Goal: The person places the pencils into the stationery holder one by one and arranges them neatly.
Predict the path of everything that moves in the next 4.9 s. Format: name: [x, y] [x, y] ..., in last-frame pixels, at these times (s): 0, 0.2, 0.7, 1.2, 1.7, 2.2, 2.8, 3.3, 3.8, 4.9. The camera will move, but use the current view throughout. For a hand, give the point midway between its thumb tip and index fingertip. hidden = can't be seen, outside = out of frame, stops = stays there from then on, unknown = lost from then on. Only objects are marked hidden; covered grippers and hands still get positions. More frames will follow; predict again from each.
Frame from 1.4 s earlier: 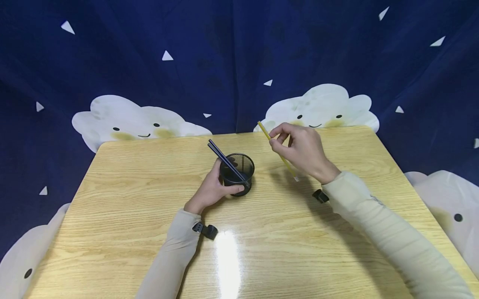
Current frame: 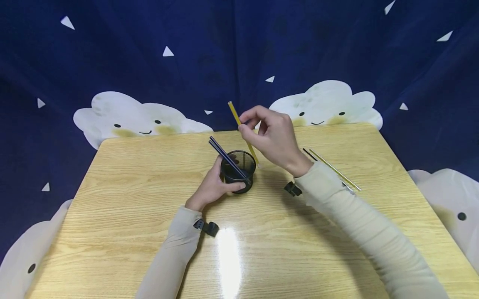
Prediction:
yellow pencil: [244, 134] [241, 135] [234, 139] [231, 146] [230, 154] [228, 157] [225, 160] stops
right hand: [244, 124] [241, 124] [233, 128] [230, 138] [230, 145] [227, 150] [225, 154] [226, 154] [228, 156] [260, 146]

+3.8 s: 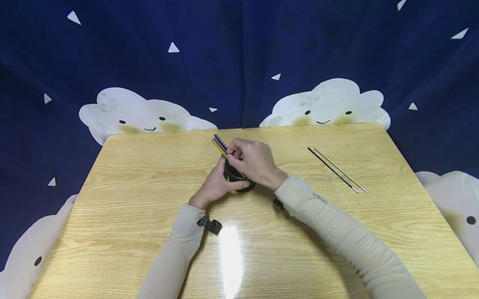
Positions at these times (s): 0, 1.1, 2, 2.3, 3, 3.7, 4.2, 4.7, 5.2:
right hand: [232, 154] [265, 145] [282, 149] [288, 150] [298, 155] [306, 157] [314, 157] [322, 159] [325, 160]

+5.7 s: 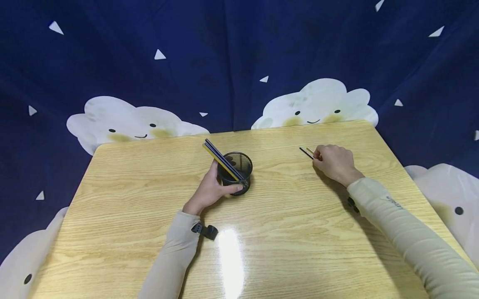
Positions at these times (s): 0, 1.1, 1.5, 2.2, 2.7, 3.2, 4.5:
black pencil: [323, 169] [320, 168] [312, 165] [297, 160] [286, 159] [275, 158] [258, 150]
right hand: [317, 159] [314, 160] [306, 157] [294, 149] [283, 148] [273, 148] [257, 140]

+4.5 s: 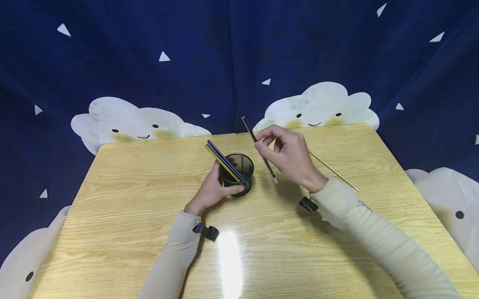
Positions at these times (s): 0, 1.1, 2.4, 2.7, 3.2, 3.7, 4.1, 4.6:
black pencil: [260, 151] [254, 141] [242, 141] [240, 146] [238, 149] [238, 152] [237, 154] [235, 156]
right hand: [259, 142] [256, 135] [245, 135] [243, 140] [240, 143] [239, 146] [238, 148] [235, 150]

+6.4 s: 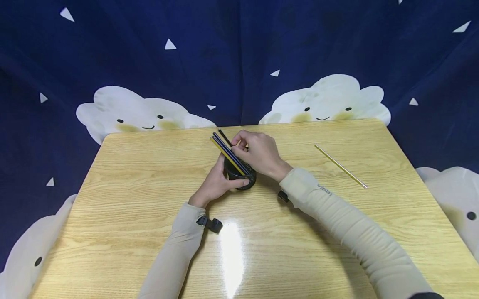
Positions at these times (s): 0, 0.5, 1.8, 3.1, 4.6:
right hand: [236, 146] [236, 146] [260, 142] [305, 150] [332, 154]

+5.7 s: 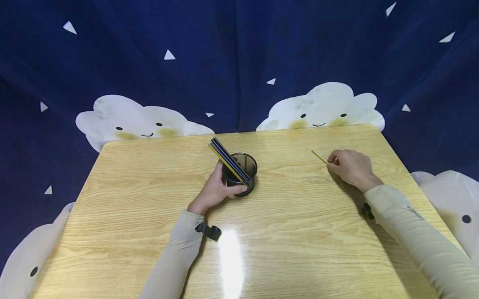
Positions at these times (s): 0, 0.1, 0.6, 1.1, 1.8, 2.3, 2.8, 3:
yellow pencil: [337, 171] [337, 171] [337, 171] [333, 167] [315, 159] [303, 157] [289, 154] [282, 152]
right hand: [332, 163] [332, 164] [331, 164] [327, 159] [313, 149] [301, 149] [289, 146] [283, 145]

